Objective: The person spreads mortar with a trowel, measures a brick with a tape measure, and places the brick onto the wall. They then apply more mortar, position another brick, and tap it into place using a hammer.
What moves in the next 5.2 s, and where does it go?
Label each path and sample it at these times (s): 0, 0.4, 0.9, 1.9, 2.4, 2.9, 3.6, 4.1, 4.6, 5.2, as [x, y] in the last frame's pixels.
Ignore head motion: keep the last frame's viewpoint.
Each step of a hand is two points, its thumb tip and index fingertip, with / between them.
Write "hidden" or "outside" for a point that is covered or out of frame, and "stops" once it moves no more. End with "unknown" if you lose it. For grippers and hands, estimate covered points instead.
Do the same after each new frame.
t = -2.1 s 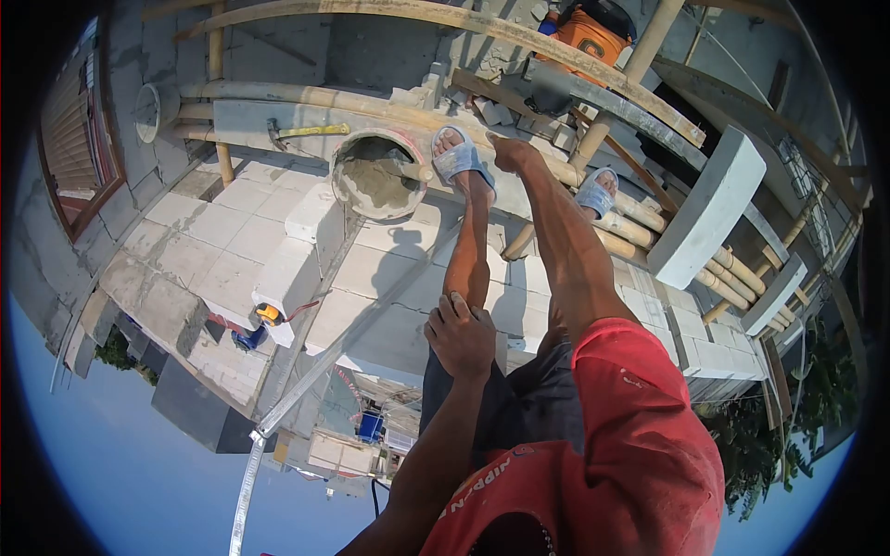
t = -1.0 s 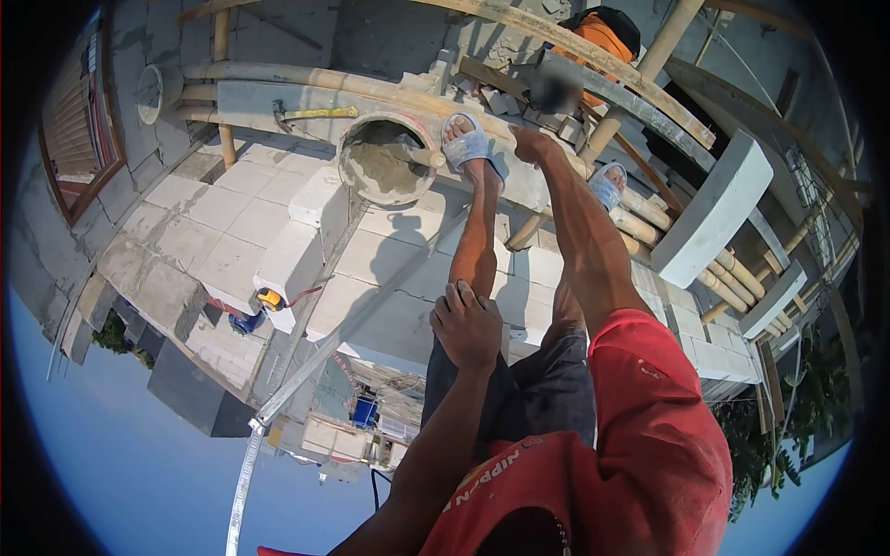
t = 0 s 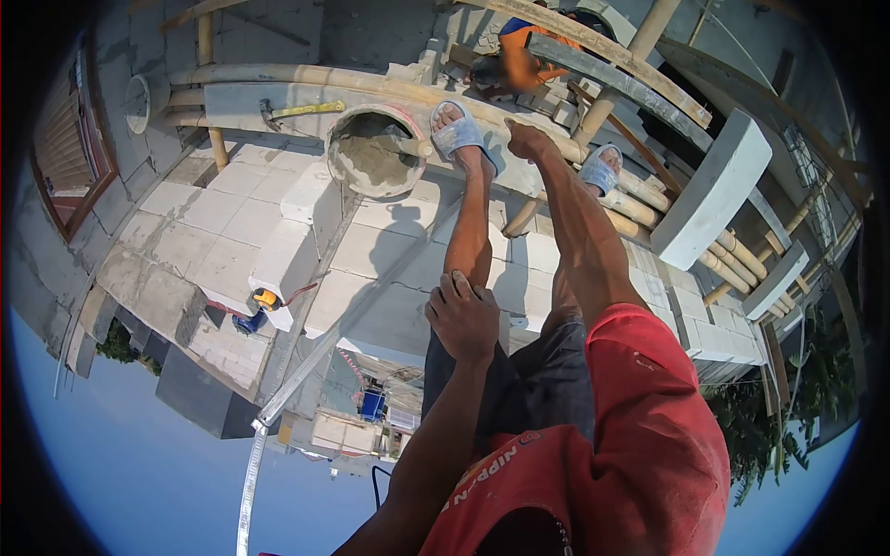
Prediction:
white concrete block: hidden hidden hidden [476, 66] [476, 66] [496, 71] [504, 179] [392, 417] [323, 437] [253, 378]
left hand: [474, 290]/[456, 275] [475, 291]/[458, 276] [477, 289]/[460, 275] [478, 291]/[459, 275] [473, 285]/[457, 272] [450, 285]/[440, 273] [450, 281]/[441, 265] [400, 396]/[420, 366] [321, 445]/[321, 443] [247, 399]/[247, 397]
right hand: [514, 142]/[509, 124] [528, 155]/[516, 137] [531, 149]/[523, 129] [526, 142]/[521, 117] [497, 115]/[522, 98] [508, 89]/[509, 56] [537, 214]/[591, 145] [468, 434]/[450, 310] [576, 283]/[566, 236] [594, 205]/[595, 178]

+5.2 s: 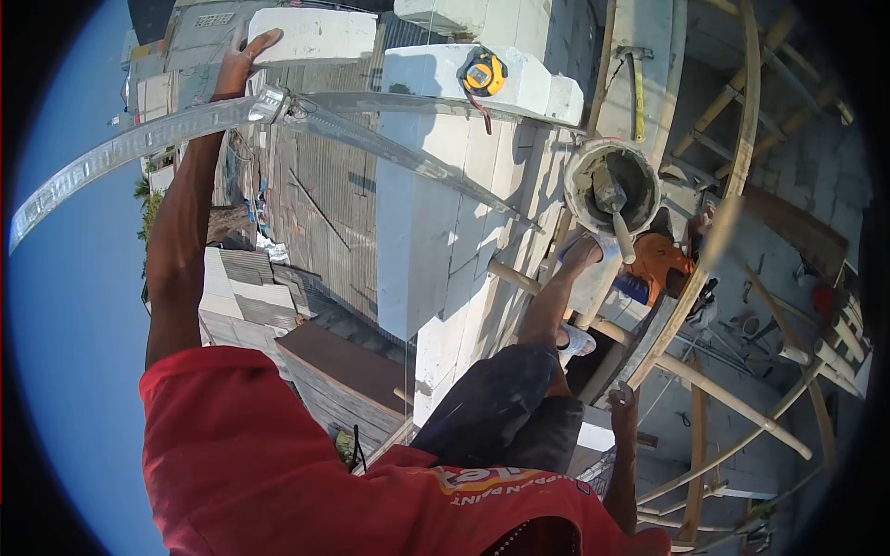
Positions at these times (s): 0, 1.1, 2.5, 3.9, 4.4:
white concrete block: [313, 36] [364, 19] [525, 328] [643, 366] [632, 364]
left hand: [272, 35]/[256, 25] [335, 18]/[295, 1] [489, 355]/[441, 267] [645, 343]/[638, 300] [585, 357]/[593, 316]
right hand: [612, 394]/[620, 385] [616, 386]/[619, 381] [584, 348]/[608, 330] [623, 372]/[614, 352] [615, 374]/[605, 360]

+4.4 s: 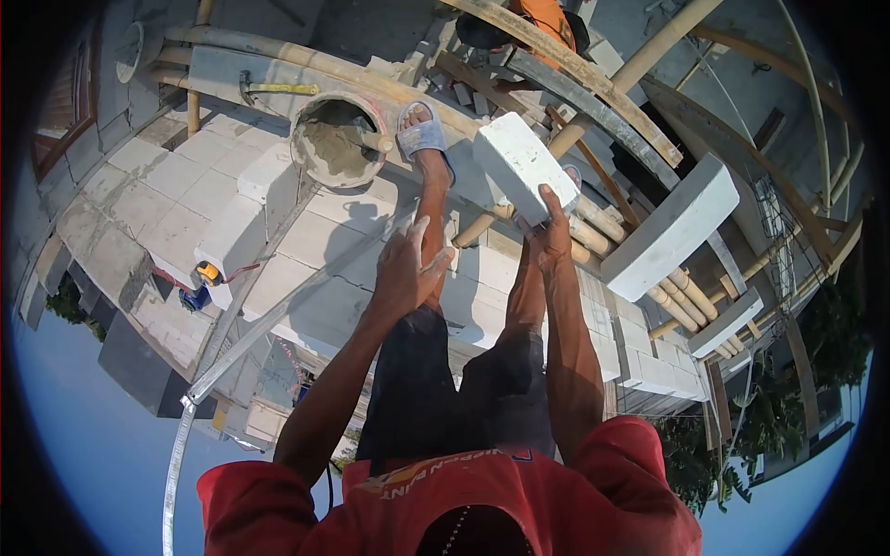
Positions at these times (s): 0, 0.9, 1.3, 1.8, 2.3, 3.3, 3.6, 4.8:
white concrete block: [524, 167] [515, 190] [522, 186] [516, 187] [528, 183] [537, 149] [537, 134] [530, 111]
left hand: [450, 253]/[416, 220] [446, 317]/[421, 285] [448, 312]/[424, 281] [448, 312]/[424, 280] [445, 307]/[422, 277] [449, 169]/[427, 163] [433, 73]/[401, 89] [444, 59]/[379, 52]
right hand: [546, 190]/[544, 187] [514, 201]/[568, 205] [517, 198]/[572, 205] [519, 195]/[564, 203] [533, 195]/[556, 196] [538, 155]/[572, 175] [535, 137]/[577, 164] [534, 110]/[537, 122]

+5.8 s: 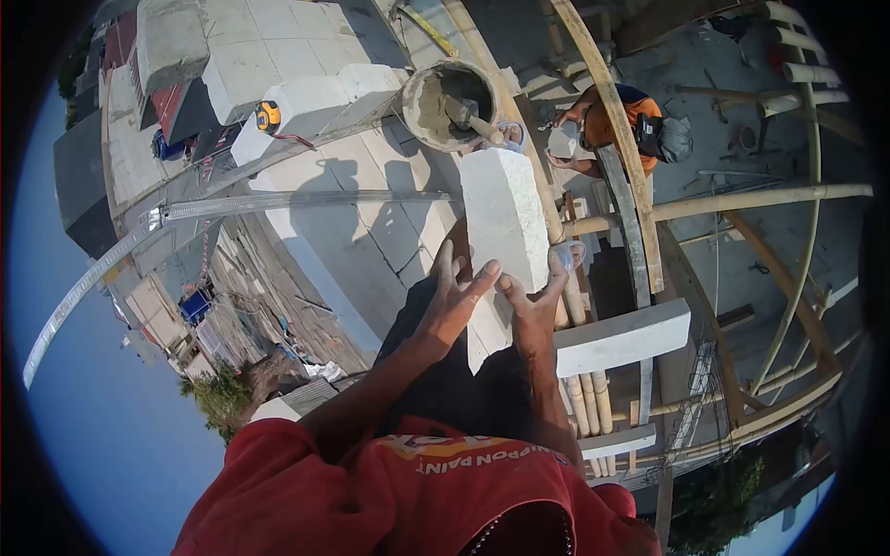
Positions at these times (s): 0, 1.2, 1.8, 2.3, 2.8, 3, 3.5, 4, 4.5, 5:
white concrete block: [503, 220] [178, 240] [183, 152] [184, 147] [183, 143] [183, 143] [186, 131] [173, 177] [244, 317] [467, 166]
left hand: [490, 261]/[450, 246] [191, 265]/[161, 245] [180, 189]/[162, 156] [179, 180]/[165, 145] [179, 175]/[166, 139] [180, 173]/[168, 138] [186, 161]/[173, 125] [167, 207]/[157, 209] [216, 336]/[244, 350] [415, 200]/[468, 213]
right hand: [501, 281]/[548, 255] [529, 316]/[542, 293] [538, 285]/[544, 273] [538, 281]/[543, 272] [534, 281]/[539, 273] [535, 283]/[540, 273] [534, 283]/[540, 273] [537, 288]/[542, 277] [521, 287]/[533, 278] [589, 130]/[544, 118]

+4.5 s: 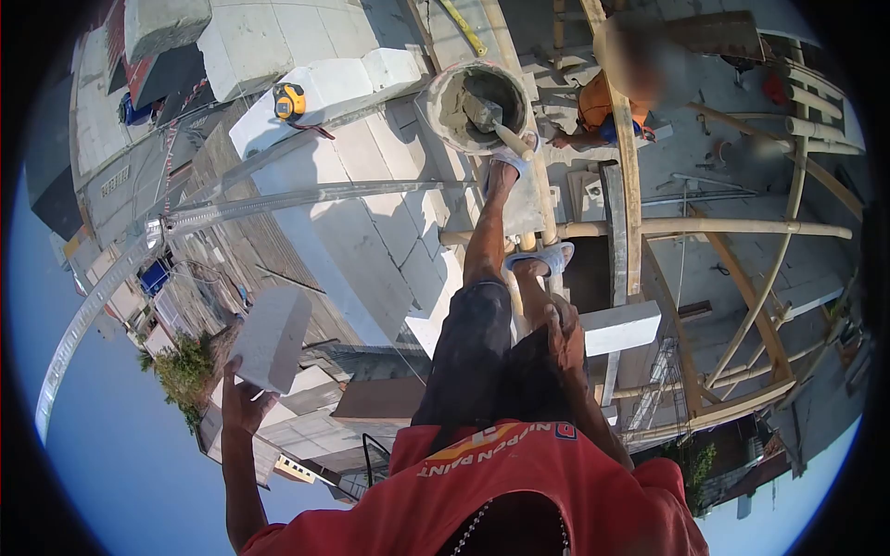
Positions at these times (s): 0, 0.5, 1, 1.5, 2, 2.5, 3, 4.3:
white concrete block: [271, 339] [549, 220] [602, 209] [594, 180] [602, 179] [643, 259] hidden hidden
left hand: [233, 357]/[257, 363] [475, 230]/[516, 243] [552, 197]/[577, 212] [560, 154]/[565, 172] [575, 146]/[579, 158] [543, 311]/[549, 273] [512, 385]/[507, 315] [612, 409]/[625, 388]
right hand: [551, 308]/[556, 298] [648, 202]/[608, 176] [636, 278]/[592, 257] [508, 370]/[538, 357] [506, 370]/[538, 358] [525, 375]/[538, 367] [489, 437]/[471, 418] [388, 429]/[385, 412]

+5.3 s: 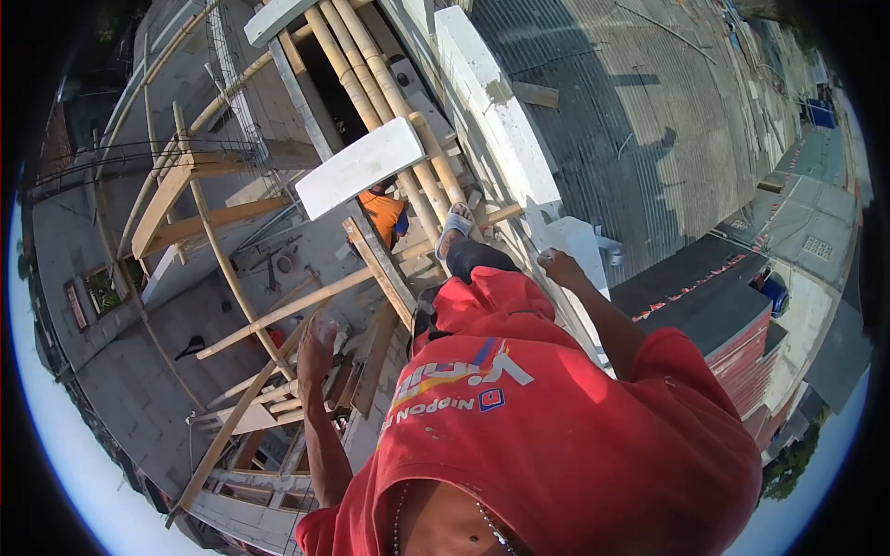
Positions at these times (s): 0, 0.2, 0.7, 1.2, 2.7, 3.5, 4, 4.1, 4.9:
mortar bucket: [500, 344] [500, 344] [500, 344] [500, 344] [501, 342] [506, 275] [494, 210] [490, 206] [483, 203]
wooden-handled trowel: [490, 336] [490, 336] [490, 336] [490, 336] [490, 336] [512, 278] [501, 227] [492, 215] [489, 212]
left hand: [333, 328]/[320, 313] [351, 279]/[341, 265] [392, 208]/[387, 191] [439, 188]/[422, 178] [501, 325]/[499, 320] [492, 267]/[494, 257] [475, 207]/[480, 182] [468, 202]/[473, 180] [462, 198]/[462, 189]
right hand: [538, 260]/[543, 259] [541, 258]/[544, 258] [507, 313]/[507, 316] [441, 315]/[436, 317] [488, 332]/[480, 340] [494, 289]/[498, 288] [489, 239]/[491, 240] [481, 226]/[480, 232] [488, 216]/[480, 223]

